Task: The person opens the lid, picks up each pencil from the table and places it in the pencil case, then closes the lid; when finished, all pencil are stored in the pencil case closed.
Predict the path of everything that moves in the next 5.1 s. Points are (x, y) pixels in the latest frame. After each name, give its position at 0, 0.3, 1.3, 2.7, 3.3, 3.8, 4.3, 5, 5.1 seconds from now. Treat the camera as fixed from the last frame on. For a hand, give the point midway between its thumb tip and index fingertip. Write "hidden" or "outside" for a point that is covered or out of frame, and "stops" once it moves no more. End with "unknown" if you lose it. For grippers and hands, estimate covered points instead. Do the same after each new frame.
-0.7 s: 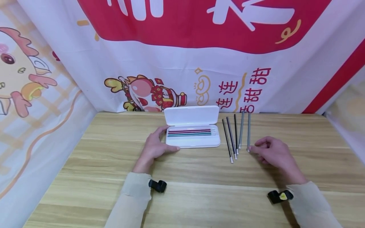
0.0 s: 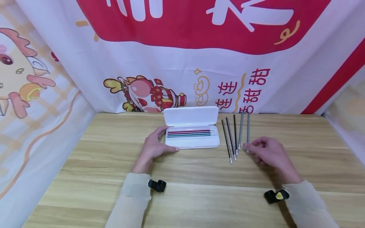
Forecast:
teal striped pencil: (248, 132) (248, 132) (248, 131) (257, 127) (264, 109) (232, 113) (201, 128) (191, 132) (191, 132)
right hand: (244, 145) (241, 145) (241, 148) (258, 143) (266, 132) (250, 129) (225, 129) (212, 129) (212, 128)

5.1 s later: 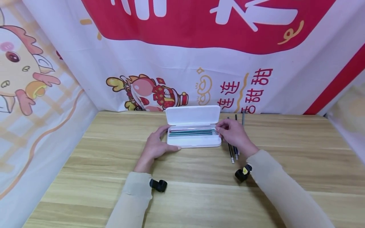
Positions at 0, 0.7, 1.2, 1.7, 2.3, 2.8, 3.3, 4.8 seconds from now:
right hand: (214, 128) (213, 126) (210, 125) (209, 123) (210, 126) (210, 125) (213, 122) (246, 138)

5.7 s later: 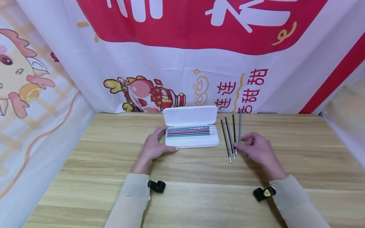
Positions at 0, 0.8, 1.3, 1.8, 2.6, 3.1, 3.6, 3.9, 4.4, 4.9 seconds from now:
teal striped pencil: (240, 129) (240, 129) (241, 130) (244, 130) (252, 119) (254, 112) (230, 111) (211, 122) (197, 129) (191, 131)
right hand: (235, 141) (237, 145) (240, 149) (242, 148) (251, 135) (253, 131) (242, 127) (233, 125) (219, 125) (210, 127)

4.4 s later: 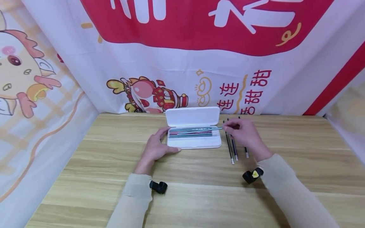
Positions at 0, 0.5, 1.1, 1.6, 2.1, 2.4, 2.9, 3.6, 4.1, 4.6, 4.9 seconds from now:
teal striped pencil: (199, 130) (194, 132) (193, 132) (192, 134) stops
right hand: (221, 126) (213, 129) (214, 127) (210, 130) (209, 133) (209, 134) (209, 134) (211, 132) (228, 126) (243, 131) (243, 135)

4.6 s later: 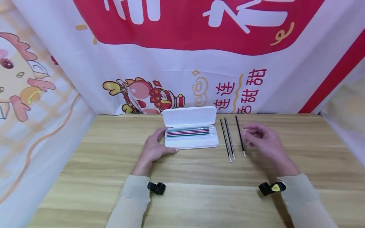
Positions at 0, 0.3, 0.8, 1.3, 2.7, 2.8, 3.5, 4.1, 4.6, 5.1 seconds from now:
black striped pencil: (241, 136) (241, 136) (240, 136) (242, 136) (247, 135) (248, 134) (252, 129) (255, 124) (251, 112) (227, 117)
right hand: (240, 130) (240, 134) (237, 139) (238, 143) (246, 146) (247, 145) (253, 137) (263, 131) (260, 129) (240, 134)

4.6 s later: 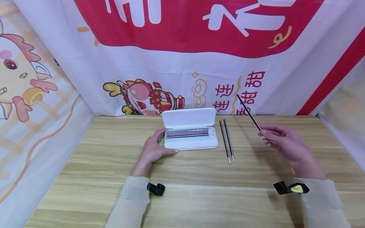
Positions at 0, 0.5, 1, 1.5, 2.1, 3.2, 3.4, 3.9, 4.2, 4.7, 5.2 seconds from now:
black striped pencil: (249, 113) (226, 118) (200, 125) (190, 131) (189, 131) stops
right hand: (258, 130) (239, 135) (217, 130) (210, 129) (204, 129) (204, 132) (204, 133) (205, 132) (210, 129) (229, 124) (241, 126)

